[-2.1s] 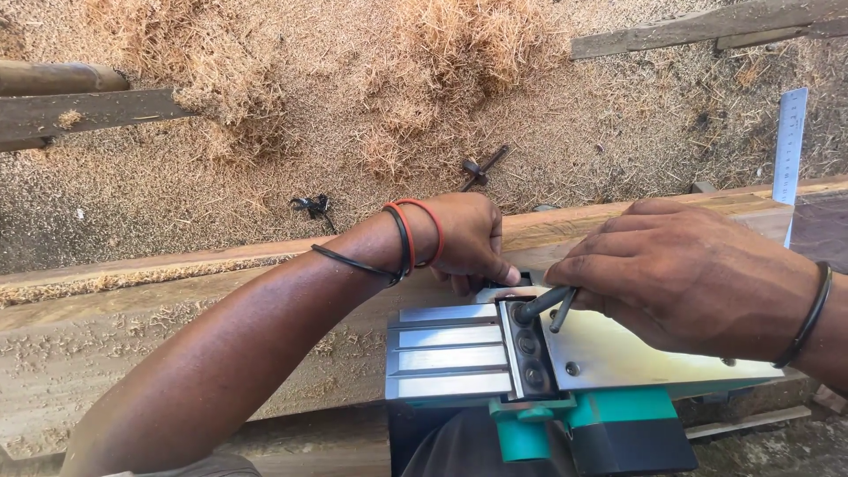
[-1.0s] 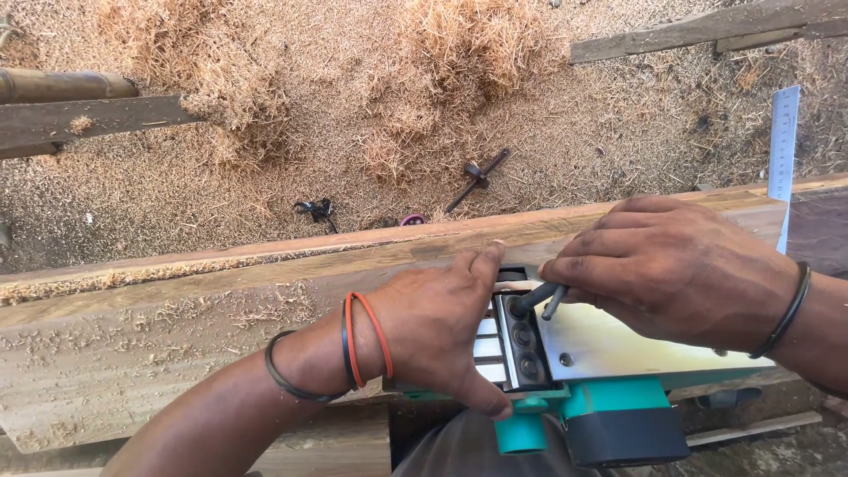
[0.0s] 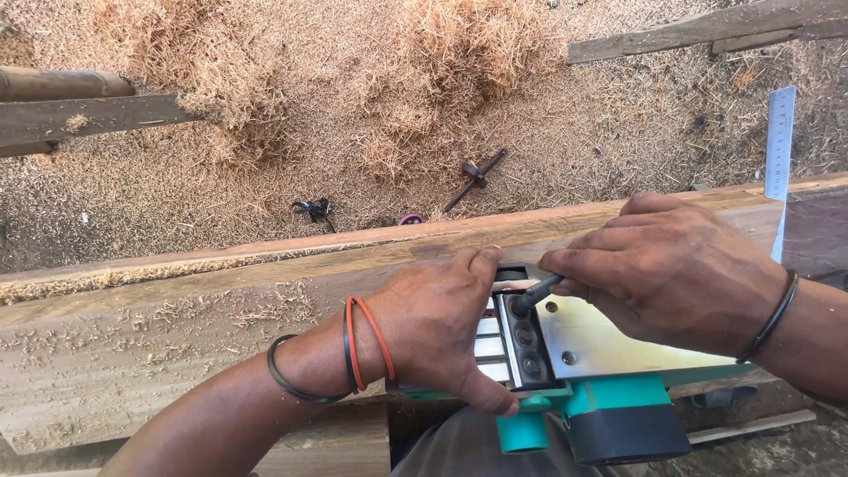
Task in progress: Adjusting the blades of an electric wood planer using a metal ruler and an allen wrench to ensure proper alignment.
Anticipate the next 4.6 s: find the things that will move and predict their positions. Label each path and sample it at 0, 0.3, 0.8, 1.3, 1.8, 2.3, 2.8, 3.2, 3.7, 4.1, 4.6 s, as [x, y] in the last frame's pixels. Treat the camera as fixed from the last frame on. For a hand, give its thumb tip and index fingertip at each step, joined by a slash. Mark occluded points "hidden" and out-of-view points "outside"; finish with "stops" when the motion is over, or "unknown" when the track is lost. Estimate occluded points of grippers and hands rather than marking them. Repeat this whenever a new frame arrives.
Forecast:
T-handle socket wrench: [543, 288] [541, 288] [541, 288] [541, 289] [573, 336] [565, 349] [560, 350] [561, 355] [562, 347] stops
teal electric wood planer: [580, 363] [580, 362] [579, 361] [580, 361] [576, 365] [578, 372] [577, 372] [576, 376] stops
left hand: [504, 417]/[481, 248] [505, 415]/[482, 255] [507, 415]/[478, 273] [507, 415]/[480, 271] [499, 415]/[478, 271] [500, 413]/[477, 278] [504, 414]/[481, 271] [504, 414]/[480, 274] stops
right hand: [570, 297]/[549, 266] [567, 301]/[552, 268] [564, 302]/[551, 267] [565, 301]/[550, 271] [654, 349]/[584, 331] [655, 377]/[576, 353] [641, 367]/[576, 351] [645, 366]/[565, 341] [600, 356]/[584, 328] [589, 348]/[593, 330] [581, 340]/[586, 320]

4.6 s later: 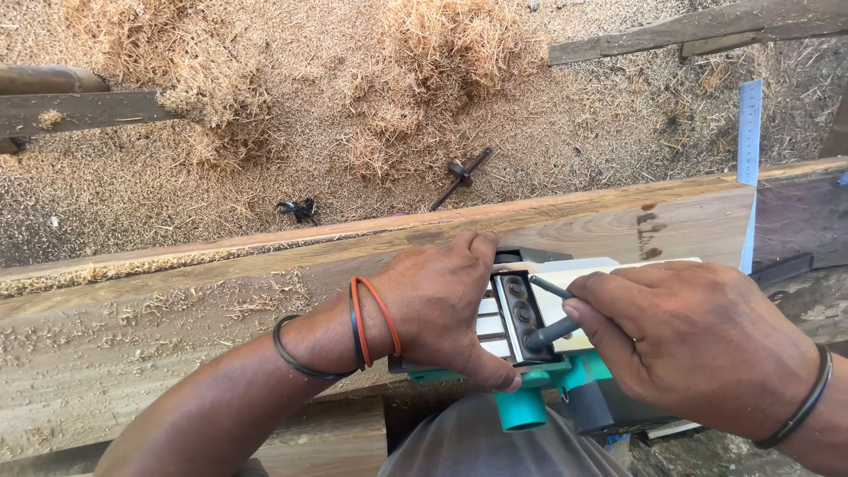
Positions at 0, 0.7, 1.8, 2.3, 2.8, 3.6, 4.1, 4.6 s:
T-handle socket wrench: [558, 326] [560, 331] [708, 250] [708, 250] [708, 250] hidden hidden hidden
steel ruler: [749, 136] [749, 136] [711, 148] [799, 171] [800, 215] [536, 207] stops
teal electric wood planer: [568, 356] [555, 359] [523, 293] [529, 305] [541, 296] [546, 300] stops
left hand: [505, 394]/[472, 262] [502, 392]/[473, 257] [478, 233]/[474, 227] [493, 244]/[471, 235] [489, 230]/[480, 222] [487, 221]/[482, 211] stops
right hand: [578, 320]/[582, 302] [562, 311]/[581, 303] [715, 244]/[737, 234] [762, 229]/[771, 227] [797, 175]/[797, 166] [626, 253]/[608, 221] [625, 247]/[606, 220] [626, 246]/[606, 217]

